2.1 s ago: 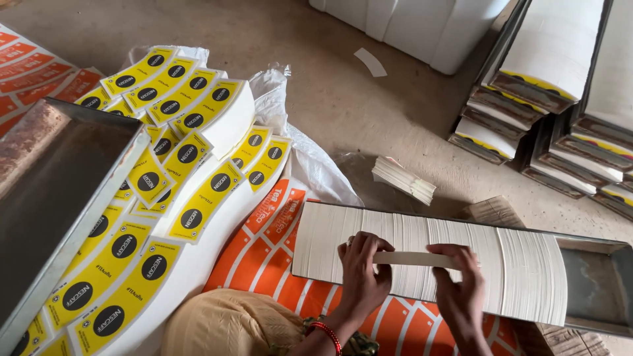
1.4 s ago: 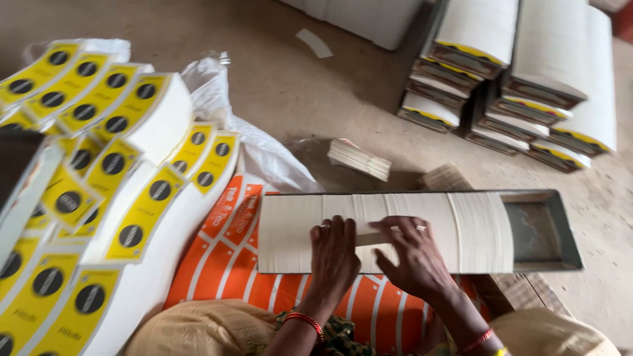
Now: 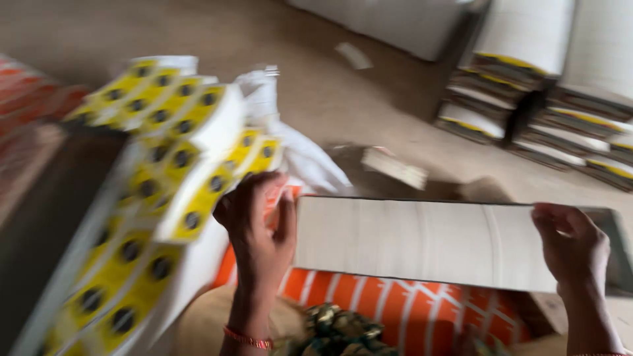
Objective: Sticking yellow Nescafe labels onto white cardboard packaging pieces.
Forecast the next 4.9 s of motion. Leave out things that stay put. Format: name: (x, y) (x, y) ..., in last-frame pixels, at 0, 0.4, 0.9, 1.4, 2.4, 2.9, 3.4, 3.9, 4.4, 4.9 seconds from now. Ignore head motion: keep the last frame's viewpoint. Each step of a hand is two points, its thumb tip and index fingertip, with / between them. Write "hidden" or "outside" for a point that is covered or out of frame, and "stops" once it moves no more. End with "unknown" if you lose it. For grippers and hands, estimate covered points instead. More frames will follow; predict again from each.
stack of yellow Nescafe labels: (205, 202) (205, 202) (217, 195) (192, 202) (409, 218) (401, 234) stops
bunch of yellow Nescafe labels: hidden hidden hidden hidden (197, 191) (197, 191) (192, 187) (174, 185) (130, 199) (412, 228)
left hand: (286, 195)/(280, 181) (215, 154)/(204, 131) (225, 149)/(217, 130) (217, 147)/(216, 131) (198, 143)/(199, 128) (228, 146)/(219, 125) (228, 158)/(216, 126) (214, 137)/(213, 118) (203, 140)/(203, 123) (206, 141)/(206, 128)
right hand: (530, 214)/(536, 212) (253, 185)/(257, 169) (234, 170)/(246, 173) (209, 197)/(231, 189) (438, 209)/(439, 213) (397, 194)/(404, 185) (237, 173)/(247, 173) (214, 191)/(236, 185) (243, 230)/(248, 212) (446, 224)/(445, 232)

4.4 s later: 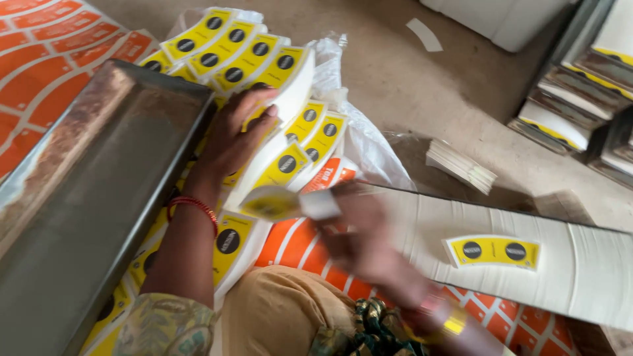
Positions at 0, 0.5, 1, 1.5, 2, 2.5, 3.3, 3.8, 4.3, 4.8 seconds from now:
bunch of yellow Nescafe labels: (289, 205) (500, 244) hidden hidden hidden hidden hidden hidden hidden hidden
bunch of yellow Nescafe labels: hidden (276, 177) (276, 177) (275, 176) (276, 174) (272, 199) hidden hidden hidden hidden
bunch of yellow Nescafe labels: hidden hidden hidden hidden hidden hidden (277, 176) (276, 182) (526, 180) (498, 251)
left hand: (275, 112)/(276, 93) (277, 114)/(277, 99) (279, 116)/(280, 115) (285, 123)/(286, 113) (286, 127)/(287, 117) (277, 106)/(284, 103) (274, 102)/(283, 99) (277, 105)/(290, 108) (259, 111)/(267, 102) (264, 108)/(276, 111)
right hand: (320, 223)/(332, 206) (524, 241)/(519, 249) (477, 215)/(488, 206) (304, 159)/(314, 157) (286, 161)/(301, 164) (282, 212)/(288, 197) (293, 153)/(306, 162) (276, 178)/(280, 166) (561, 173)/(558, 175) (513, 249)/(540, 271)

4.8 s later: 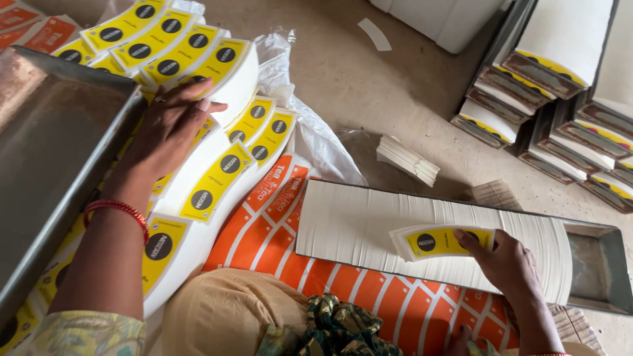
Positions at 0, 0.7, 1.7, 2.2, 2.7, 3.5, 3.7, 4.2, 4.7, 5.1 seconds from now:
empty metal tray: (49, 163) outside outside outside outside outside outside (76, 175) stops
stack of yellow Nescafe labels: (440, 246) (440, 246) (440, 246) (440, 246) (440, 246) (446, 240) (447, 249) (448, 255) (447, 256) (441, 260)
bunch of yellow Nescafe labels: hidden (183, 151) (179, 146) (178, 142) (435, 129) (454, 236) hidden hidden hidden hidden
left hand: (205, 103)/(220, 107) (141, 68)/(169, 45) (170, 111)/(185, 95) (176, 110)/(184, 94) (155, 116)/(163, 95) (163, 104)/(157, 88) (177, 113)/(165, 90) (426, 278)/(407, 218) (393, 261)/(411, 240) (440, 268)/(428, 236)
right hand: (461, 238)/(485, 257) (219, 141)/(229, 121) (189, 127)/(215, 127) (191, 113)/(209, 124) (474, 118)/(479, 133) (468, 231)/(498, 209) (457, 253)/(459, 222) (453, 264)/(447, 226) (449, 281)/(449, 240) (435, 277)/(433, 234)

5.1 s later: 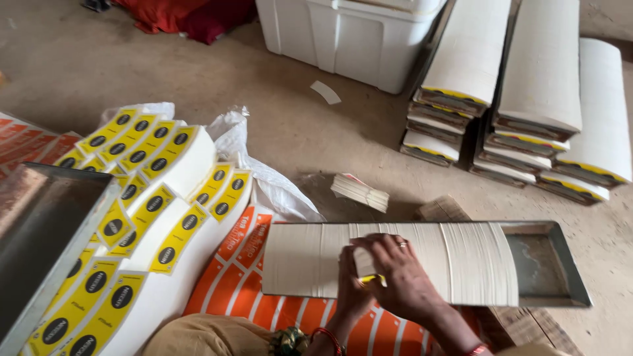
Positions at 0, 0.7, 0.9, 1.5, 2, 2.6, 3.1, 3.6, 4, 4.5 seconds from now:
stack of yellow Nescafe labels: (368, 265) (390, 258) (383, 259) (365, 255) (365, 259) (387, 256) (416, 237) (517, 245) (505, 250) hidden
left hand: (385, 274)/(368, 247) (363, 270)/(370, 248) (362, 273)/(368, 254) (363, 277)/(353, 252) (376, 269)/(356, 248) (364, 264)/(370, 243) (365, 265)/(369, 228) (273, 283)/(263, 262) (272, 277)/(264, 260) (282, 259)/(269, 244)
right hand: (371, 282)/(363, 243) (405, 272)/(394, 243) (403, 270)/(383, 238) (379, 272)/(407, 225) (369, 269)/(388, 217) (398, 272)/(388, 238) (421, 261)/(437, 229) (507, 256)/(535, 257) (497, 270)/(510, 261) (482, 232)/(489, 206)

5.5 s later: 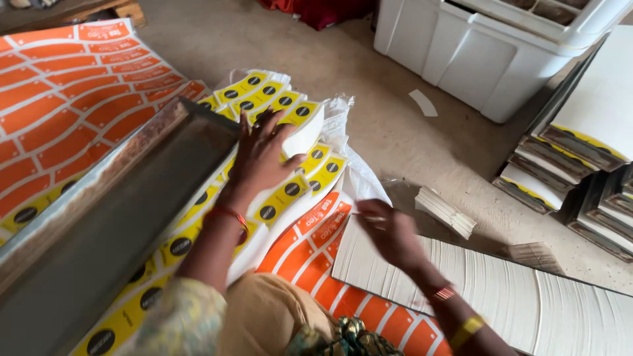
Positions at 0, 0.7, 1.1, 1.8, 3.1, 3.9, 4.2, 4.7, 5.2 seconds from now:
small stack of yellow Nescafe labels: (280, 201) (273, 199) (275, 198) (274, 192) (263, 188) hidden hidden hidden hidden
bunch of yellow Nescafe labels: hidden hidden hidden hidden hidden (268, 201) (267, 207) (269, 197) (391, 151)
left hand: (303, 158)/(293, 128) (298, 157)/(291, 130) (297, 159)/(290, 127) (300, 152)/(292, 127) (295, 147)/(288, 127) (292, 143)/(286, 129) (287, 137)/(287, 128) stops
right hand: (358, 218)/(359, 205) (293, 185)/(297, 183) (287, 184)/(303, 189) (276, 198)/(289, 187) (275, 199)/(283, 190) (269, 196)/(275, 180) (264, 209)/(288, 194) (256, 224)/(283, 210) (312, 186)/(333, 185)

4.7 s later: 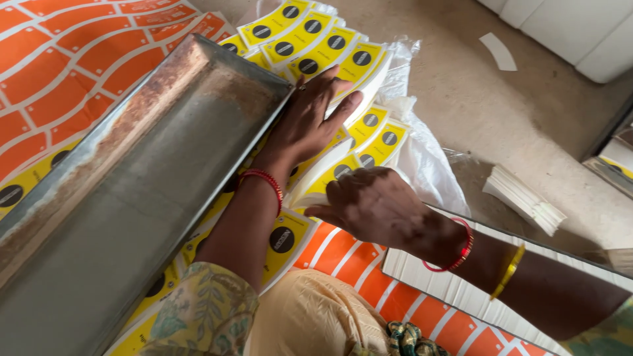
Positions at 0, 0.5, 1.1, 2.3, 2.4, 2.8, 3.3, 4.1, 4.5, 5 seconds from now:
bunch of yellow Nescafe labels: (326, 186) (491, 124) (538, 292) hidden hidden hidden hidden hidden hidden hidden
left hand: (354, 102)/(347, 87) (347, 100)/(337, 88) (342, 101)/(334, 87) (351, 135)/(341, 87) (351, 139)/(342, 87) (342, 140)/(344, 83) (357, 117)/(348, 82) (348, 106)/(342, 83) stops
right hand: (309, 222)/(345, 204) (372, 164)/(397, 164) (547, 283)/(569, 299) (343, 165)/(347, 162) (340, 166)/(347, 167) (327, 164)/(337, 168) (323, 178)/(353, 182) (324, 185)/(334, 166) (304, 198)/(333, 186) (320, 202)/(343, 191)

